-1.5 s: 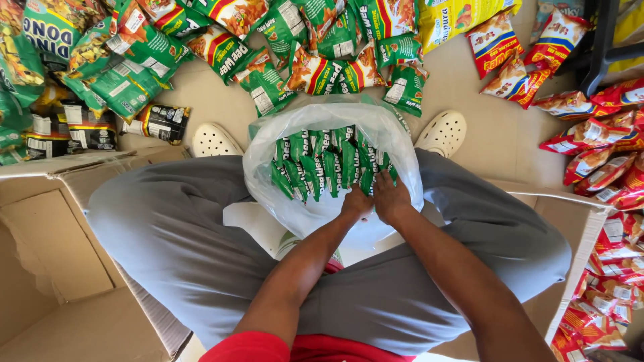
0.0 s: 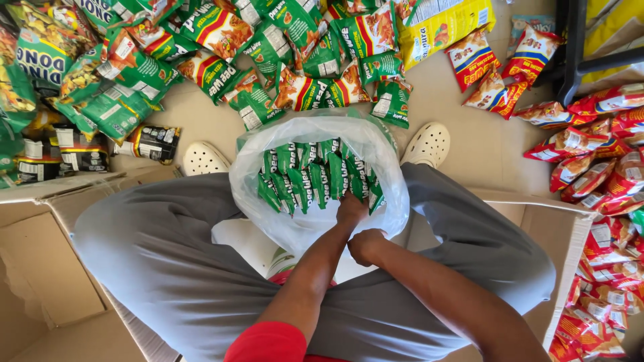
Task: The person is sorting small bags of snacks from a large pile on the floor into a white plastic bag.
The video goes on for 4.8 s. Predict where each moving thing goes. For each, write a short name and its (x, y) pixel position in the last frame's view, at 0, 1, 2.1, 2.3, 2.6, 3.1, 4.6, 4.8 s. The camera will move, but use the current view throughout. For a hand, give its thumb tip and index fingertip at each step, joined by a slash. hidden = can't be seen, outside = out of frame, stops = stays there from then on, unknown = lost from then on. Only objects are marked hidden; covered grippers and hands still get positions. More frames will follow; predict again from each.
green Pee Wee snack packet: (306, 90) (306, 90) (306, 90) (306, 90) (296, 94) (293, 82) (324, 121) (329, 128)
left hand: (367, 199)/(343, 191) (368, 204)/(357, 207) (260, 98)/(253, 102) (268, 93)/(264, 97) (277, 83)/(262, 72) (274, 57)/(266, 52) (266, 102)/(274, 111) (261, 97)/(272, 104)
right hand: (365, 255)/(355, 247) (346, 270)/(355, 251) (329, 97)/(334, 90) (314, 87)/(324, 72) (303, 86)/(310, 69) (293, 84)/(287, 62) (388, 96)/(386, 97) (395, 93)/(395, 95)

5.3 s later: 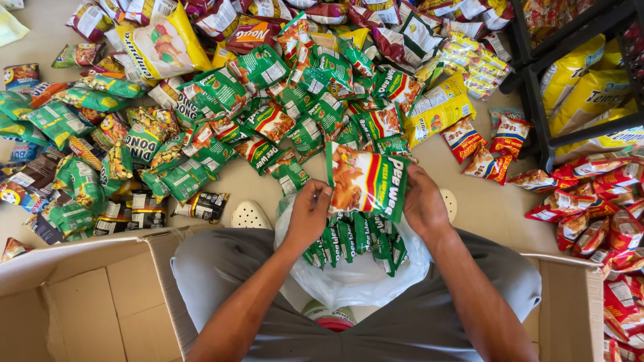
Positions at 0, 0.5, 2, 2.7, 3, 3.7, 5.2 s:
white plastic bag: (352, 253) (352, 253) (352, 253) (352, 253) (352, 253) (352, 253) (348, 238)
green Pee Wee snack packet: (366, 183) (358, 170) (352, 198) (349, 205) (344, 188) (371, 166) (361, 228)
left hand: (333, 192)/(333, 195) (322, 180)/(327, 195) (327, 187)/(321, 188) (314, 184)/(309, 187) (289, 169)/(291, 172) (330, 190)/(329, 201) (347, 240)/(344, 210)
right hand: (413, 167)/(403, 162) (398, 179)/(396, 174) (396, 177)/(391, 176) (395, 180)/(386, 176) (377, 192)/(367, 181) (415, 173)/(412, 177) (352, 314)/(355, 284)

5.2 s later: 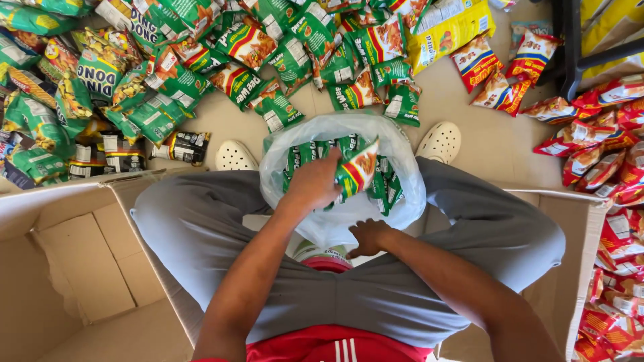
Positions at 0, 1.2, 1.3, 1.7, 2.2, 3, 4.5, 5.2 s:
white plastic bag: (342, 179) (341, 170) (342, 171) (339, 172) (338, 175) (335, 176) (339, 196) (339, 196)
green Pee Wee snack packet: (355, 172) (355, 171) (355, 173) (354, 171) (353, 176) (350, 172) (345, 197) (345, 197)
left hand: (339, 185)/(335, 151) (371, 204)/(355, 186) (363, 211)/(355, 195) (357, 196)/(352, 195) (363, 214)/(339, 194) (364, 195)/(343, 188) (358, 170)/(339, 178) (256, 95)/(255, 114)
right hand: (345, 256)/(348, 226) (367, 250)/(361, 245) (367, 251)/(358, 242) (366, 253)/(358, 249) (366, 255)/(356, 248) (358, 257)/(350, 250) (349, 225)/(362, 217) (324, 103)/(325, 103)

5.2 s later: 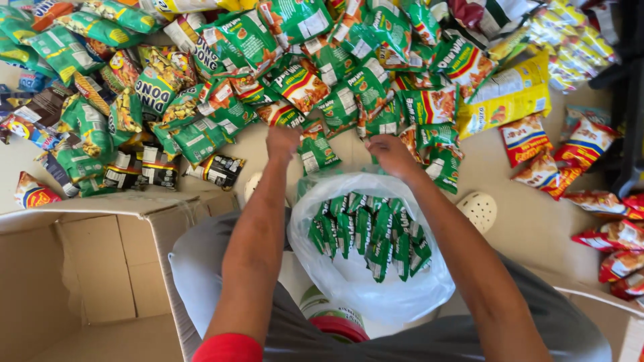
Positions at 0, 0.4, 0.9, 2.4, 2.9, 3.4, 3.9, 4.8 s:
green Pee Wee snack packet: (316, 149) (307, 149) (307, 148) (368, 182) (385, 188) (386, 197) (395, 201) (387, 147)
left hand: (301, 127)/(296, 144) (296, 153)/(287, 159) (309, 160)/(299, 158) (339, 148)/(343, 141) (350, 160)/(349, 154) (358, 172)/(360, 165) (358, 180)/(353, 177) (354, 157)/(357, 138)
right hand: (366, 146)/(367, 146) (318, 147)/(327, 140) (312, 178)/(307, 155) (416, 182)/(406, 171) (438, 177)/(431, 161) (454, 172)/(442, 158) (464, 167)/(448, 161) (435, 176)/(430, 170)

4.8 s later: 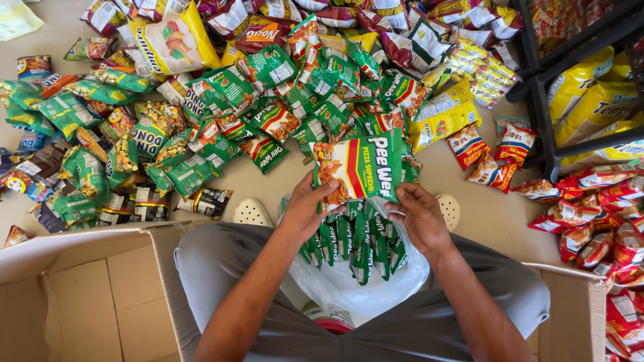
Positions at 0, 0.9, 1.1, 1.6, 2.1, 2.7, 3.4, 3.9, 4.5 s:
white plastic bag: (352, 256) (352, 256) (352, 256) (352, 256) (344, 241) stops
green Pee Wee snack packet: (358, 171) (382, 174) (374, 190) (360, 245) (353, 246) (343, 241) stops
left hand: (333, 183)/(334, 169) (344, 204)/(338, 183) (349, 209)/(333, 158) (350, 269)/(345, 255) (347, 264)/(337, 253) (352, 269)/(342, 258) (355, 270)/(345, 267) (349, 266)/(344, 268) (350, 261)/(344, 260)
right hand: (404, 192)/(399, 188) (432, 180)/(427, 178) (403, 195)/(401, 192) (367, 250)/(366, 233) (347, 309)/(335, 290) (363, 305)/(355, 286) (343, 311)/(335, 302) (339, 317)/(330, 308) (337, 327)/(331, 319)

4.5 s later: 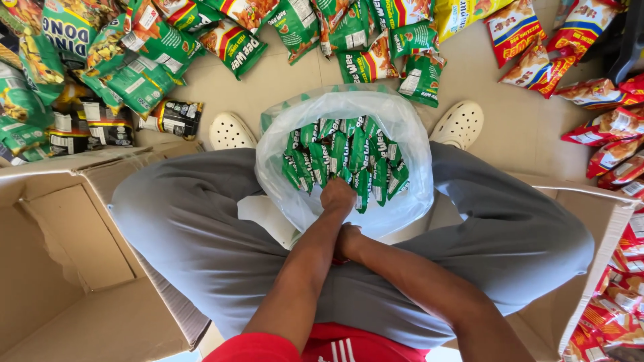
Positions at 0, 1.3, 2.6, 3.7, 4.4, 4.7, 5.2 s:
white plastic bag: (344, 165) (345, 195) (333, 164) (339, 176) (343, 187) stops
green Pee Wee snack packet: (340, 164) (338, 205) hidden hidden hidden hidden hidden
green Pee Wee snack packet: (232, 46) (232, 46) (232, 46) (232, 46) (232, 46) (225, 67) (223, 70)
left hand: (349, 189)/(343, 188) (284, 183)/(263, 169) (311, 201)/(314, 196) (315, 223)/(313, 207) (242, 64)/(236, 65) (249, 50)/(240, 53) (245, 38)/(235, 50)
right hand: (332, 258)/(326, 248) (401, 164)/(423, 152) (328, 200)/(328, 184) (315, 218)/(305, 197) (291, 56)/(289, 50) (268, 42)/(268, 45) (253, 43)/(260, 42)

